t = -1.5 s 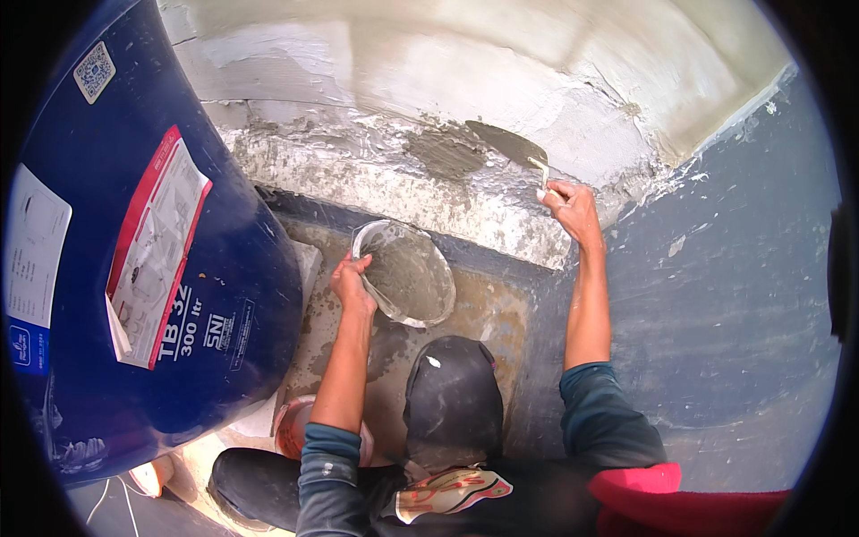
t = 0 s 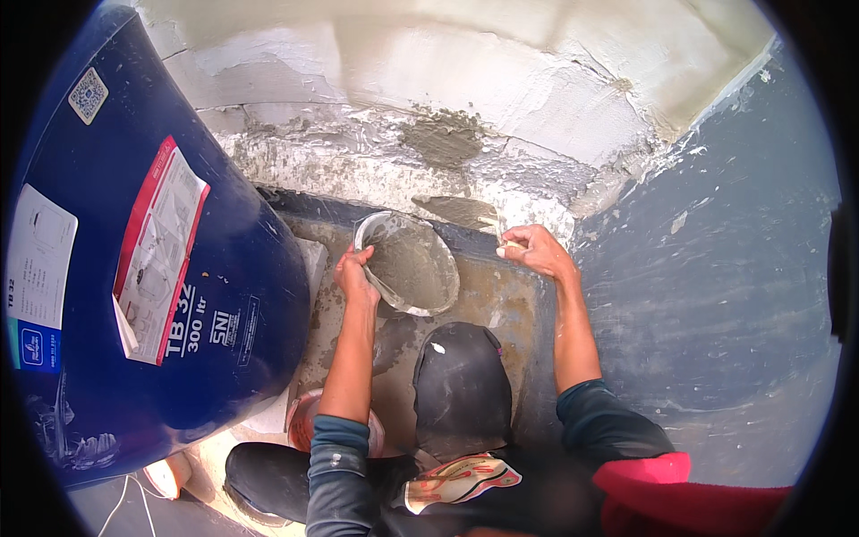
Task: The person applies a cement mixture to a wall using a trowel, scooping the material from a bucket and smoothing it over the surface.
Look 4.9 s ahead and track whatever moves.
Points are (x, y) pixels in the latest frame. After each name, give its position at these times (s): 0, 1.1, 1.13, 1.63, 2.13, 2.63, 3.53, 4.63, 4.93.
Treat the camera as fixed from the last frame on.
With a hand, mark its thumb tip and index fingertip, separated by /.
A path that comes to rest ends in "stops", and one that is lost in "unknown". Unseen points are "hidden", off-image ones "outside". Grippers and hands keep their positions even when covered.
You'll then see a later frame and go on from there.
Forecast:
small white cement bucket: (407, 263) (384, 268) (388, 267) (389, 269) (364, 265) (359, 273) (365, 278) (354, 272) (357, 270)
wooden-handled trowel: (472, 216) (405, 243) (408, 240) (414, 265) (387, 277) (389, 278) (397, 273) (370, 263) (372, 230)
left hand: (370, 250)/(357, 237) (352, 266)/(341, 274) (358, 265)/(347, 273) (383, 272)/(366, 283) (323, 274)/(321, 291) (314, 284)/(316, 289) (315, 286)/(312, 277) (308, 281)/(306, 280) (311, 269)/(306, 263)
right hand: (503, 246)/(508, 244) (433, 276)/(435, 276) (432, 275)/(433, 275) (431, 282)/(440, 280) (415, 283)/(424, 295) (413, 283)/(426, 298) (423, 281)/(431, 295) (405, 256)/(415, 276) (401, 205)/(404, 228)

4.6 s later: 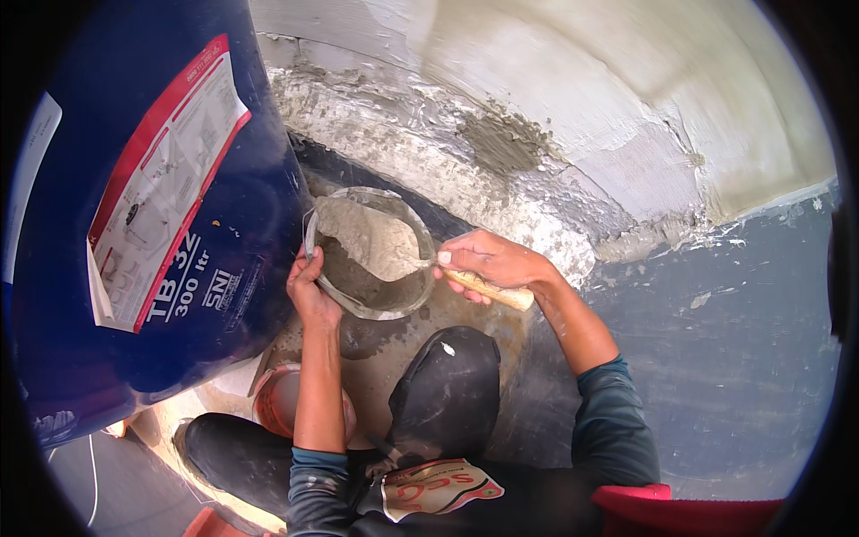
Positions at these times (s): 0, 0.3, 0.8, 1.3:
small white cement bucket: (370, 252) (373, 251) (375, 229) (380, 232)
wooden-handled trowel: (400, 252) (408, 216) (456, 144) (447, 146)
left hand: (318, 249)/(316, 247) (323, 236)/(319, 228) (331, 209)/(323, 203) (335, 216)/(330, 207)
right hand: (442, 256)/(444, 280) (446, 199)/(442, 224) (481, 169)/(477, 183) (471, 161)/(466, 178)

